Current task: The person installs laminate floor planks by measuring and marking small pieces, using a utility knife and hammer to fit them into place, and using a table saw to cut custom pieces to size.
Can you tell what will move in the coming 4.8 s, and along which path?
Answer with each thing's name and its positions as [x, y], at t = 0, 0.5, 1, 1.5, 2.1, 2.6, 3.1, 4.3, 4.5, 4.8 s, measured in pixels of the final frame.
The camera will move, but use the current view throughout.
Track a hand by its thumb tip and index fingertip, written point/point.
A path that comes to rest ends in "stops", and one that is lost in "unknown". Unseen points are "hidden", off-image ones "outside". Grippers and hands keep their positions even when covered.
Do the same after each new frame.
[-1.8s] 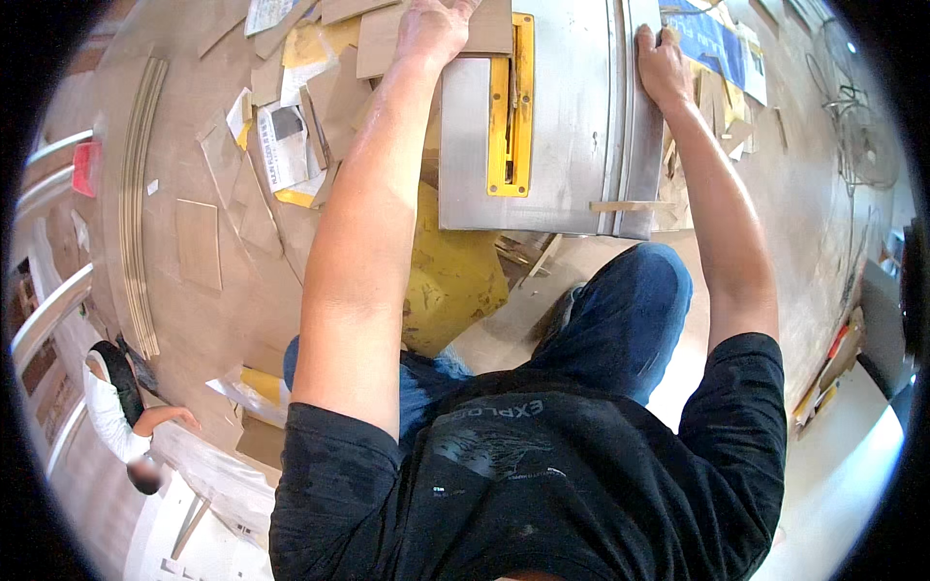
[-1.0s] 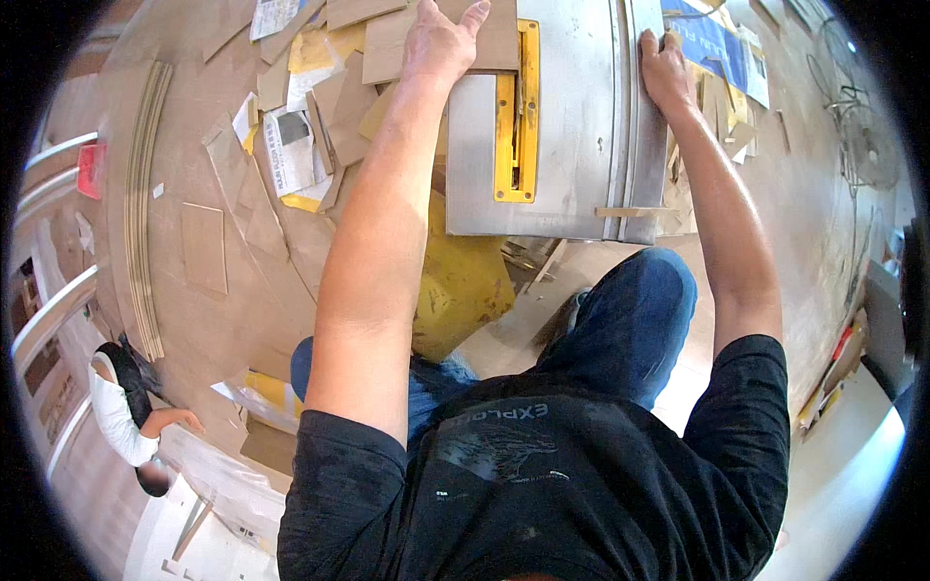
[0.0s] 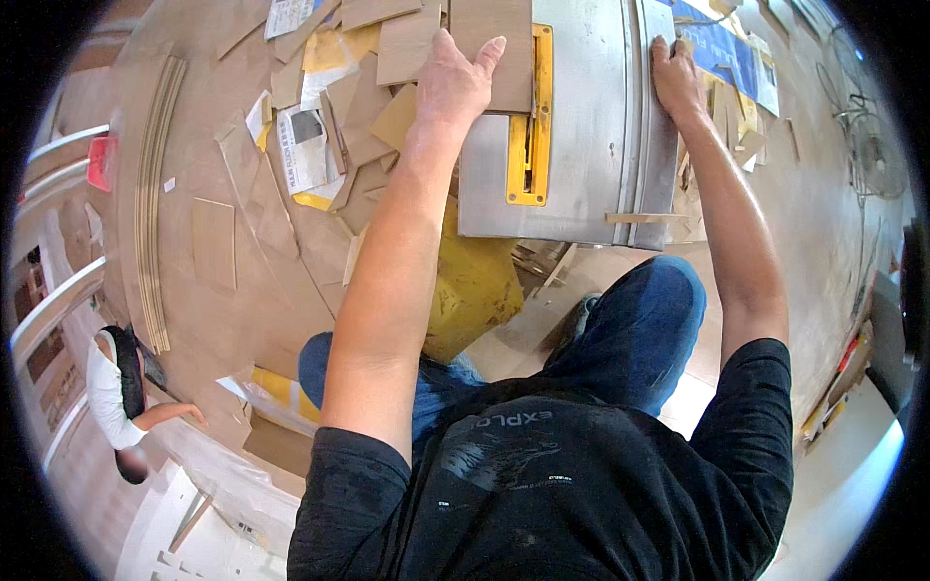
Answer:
small cut laminate plank piece: [490, 48] [492, 26] [492, 21] [491, 33] [492, 43] [493, 55] [494, 76] [487, 119] stops
left hand: [505, 43]/[444, 41] [505, 22]/[444, 21] [502, 14]/[440, 10] [502, 27]/[449, 32] [504, 41]/[446, 39] [508, 56]/[452, 58] [505, 80]/[455, 80] [506, 129]/[445, 114] [505, 132]/[441, 114] [505, 132]/[453, 121]

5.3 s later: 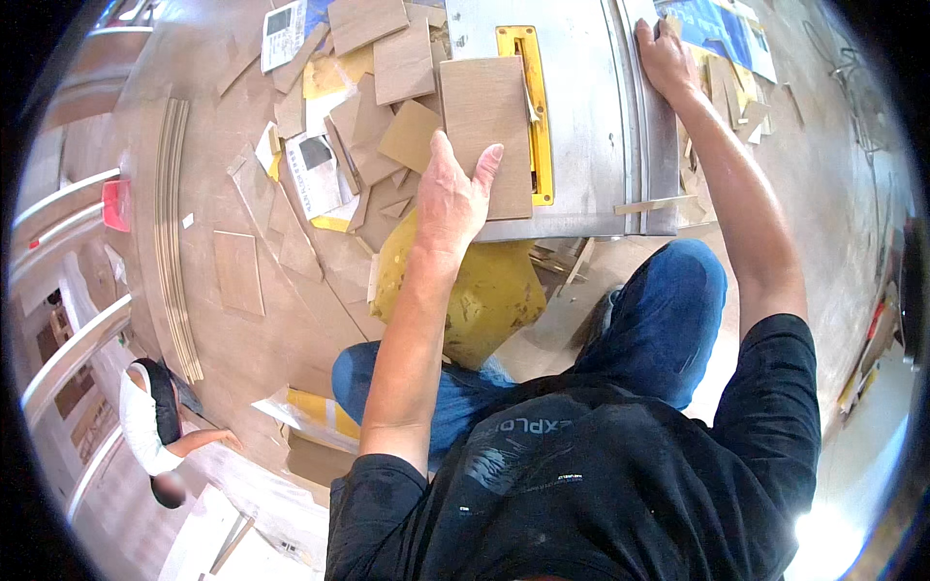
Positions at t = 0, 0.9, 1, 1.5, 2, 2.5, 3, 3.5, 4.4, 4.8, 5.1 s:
small cut laminate plank piece: [487, 137] [486, 154] [485, 152] [470, 68] [483, 127] [469, 215] [420, 368] [488, 574] hidden hidden hidden
left hand: [503, 149]/[455, 142] [503, 169]/[445, 152] [496, 160]/[440, 147] [475, 72]/[419, 70] [493, 138]/[441, 127] [469, 238]/[421, 216] [415, 392]/[381, 368] [656, 448]/[624, 377] unknown

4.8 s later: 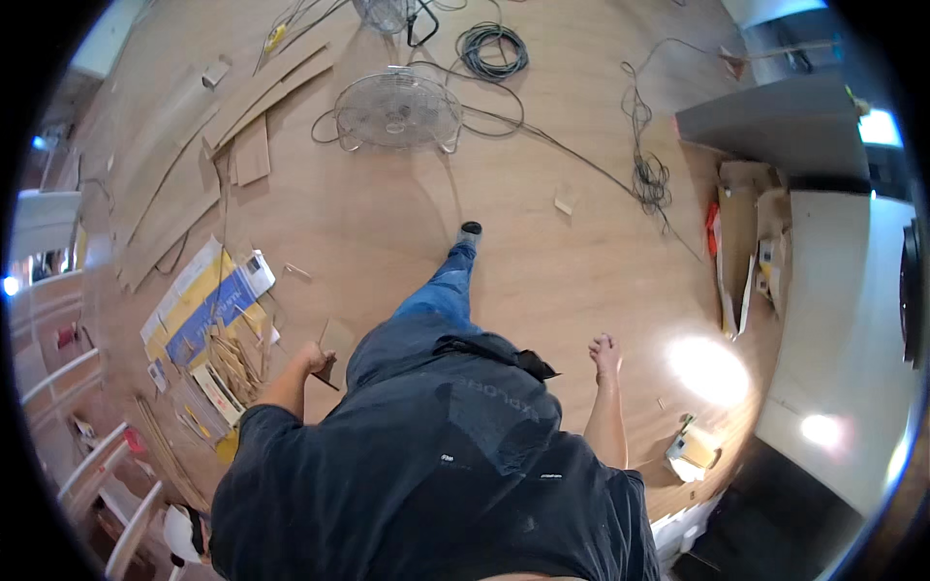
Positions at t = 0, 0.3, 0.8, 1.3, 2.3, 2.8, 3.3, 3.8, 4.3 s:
small cut laminate plank piece: [333, 353] [395, 275] [491, 147] [491, 73] outside outside [650, 16] outside [664, 18]
metal floor fan with black stand: [385, 12] [385, 12] [385, 12] [385, 12] [385, 1] outside [511, 9] [580, 99] [576, 154]
left hand: [335, 358]/[323, 351] [396, 271]/[380, 270] [493, 142]/[473, 149] [488, 70]/[474, 83] outside outside [653, 14]/[658, 19] outside [666, 16]/[670, 16]
right hand: [603, 336]/[601, 332] [609, 293]/[606, 292] [662, 106]/[659, 106] outside outside outside outside [581, 63]/[581, 65] [578, 126]/[577, 130]

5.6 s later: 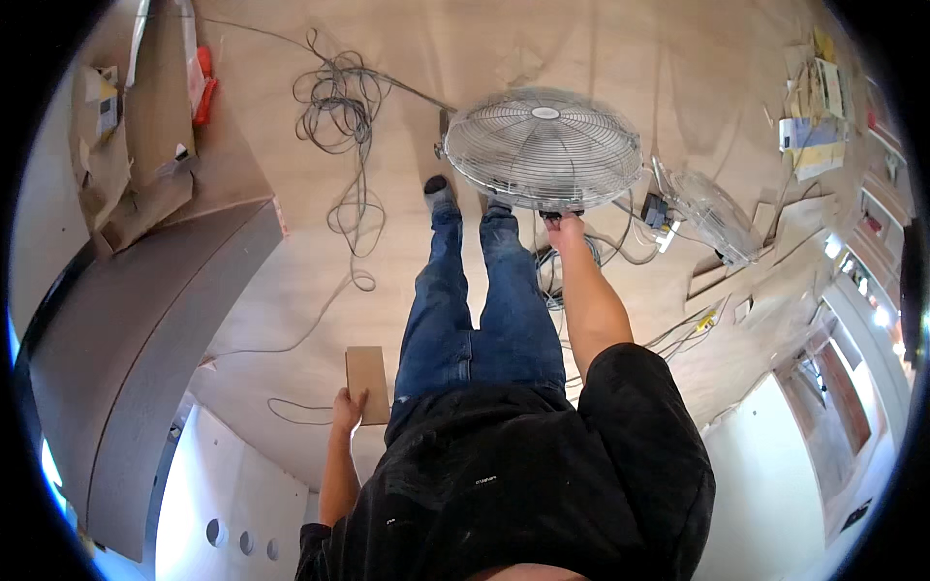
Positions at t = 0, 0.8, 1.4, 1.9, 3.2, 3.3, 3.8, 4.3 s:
small cut laminate plank piece: [366, 385] [348, 370] [364, 377] [352, 370] [298, 328] [282, 309] [198, 164] [156, 49]
metal floor fan with black stand: [542, 148] [540, 160] [541, 171] [541, 173] [536, 163] [532, 170] hidden hidden
left hand: [366, 391]/[358, 394] [346, 376]/[339, 380] [364, 381]/[356, 385] [350, 375]/[345, 379] [300, 337]/[295, 334] [279, 317]/[276, 317] [191, 158]/[191, 155] [148, 53]/[151, 64]
right hand: [562, 209]/[558, 204] [561, 216]/[556, 211] [556, 232]/[550, 231] [558, 239]/[548, 241] [524, 181]/[522, 178] [503, 174]/[501, 172] outside unknown

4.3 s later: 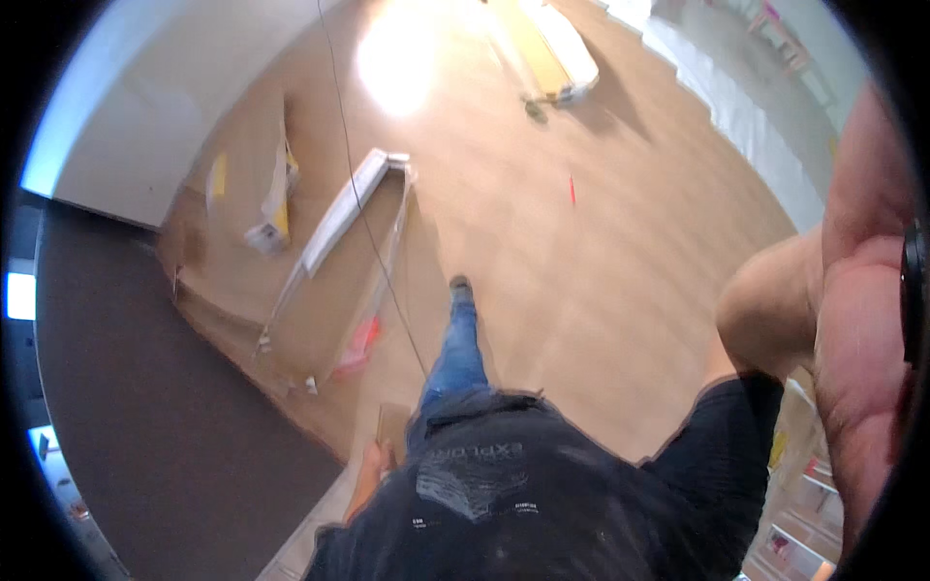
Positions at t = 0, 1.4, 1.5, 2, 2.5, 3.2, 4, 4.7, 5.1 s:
small cut laminate plank piece: [392, 433] outside outside outside outside outside outside outside outside
left hand: [388, 435]/[379, 431] [351, 4]/[348, 7] outside outside/[366, 4] outside outside outside outside outside

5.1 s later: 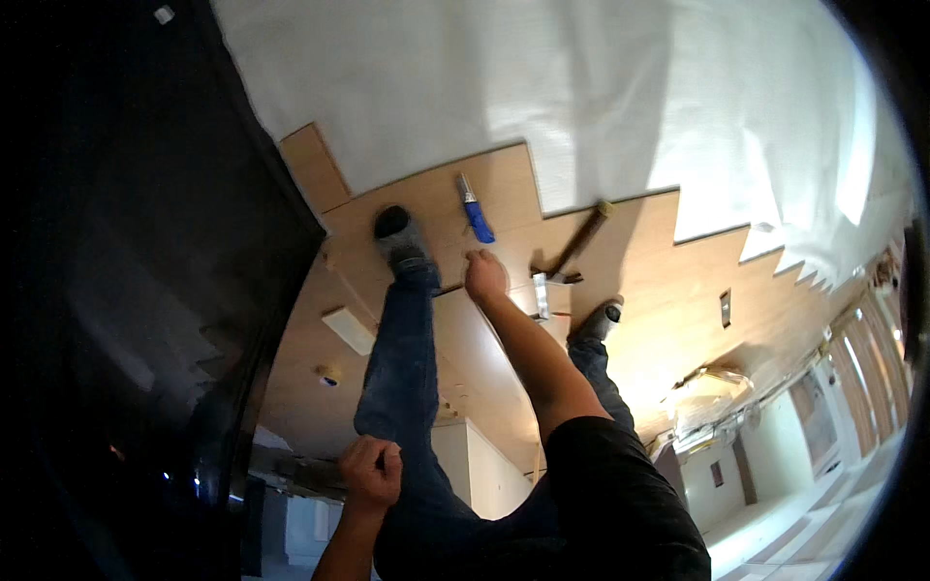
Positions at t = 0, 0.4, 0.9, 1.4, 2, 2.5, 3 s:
claw hammer: [578, 244] [582, 236] [645, 351] [623, 449] [547, 467] [655, 475] [685, 466]
white tapping block: [349, 330] [349, 330] [346, 324] hidden hidden [704, 417] [775, 370]
left hand: [393, 445]/[391, 450] [426, 453]/[424, 457] [353, 320]/[318, 326] [333, 291]/[308, 280] [600, 384]/[584, 350] [734, 418]/[701, 413] [787, 374]/[781, 364]
right hand: [470, 264]/[467, 254] [565, 252]/[563, 242] [646, 373]/[653, 368] [607, 457]/[613, 458] [527, 457]/[530, 446] [645, 460]/[636, 462] [676, 454]/[670, 455]

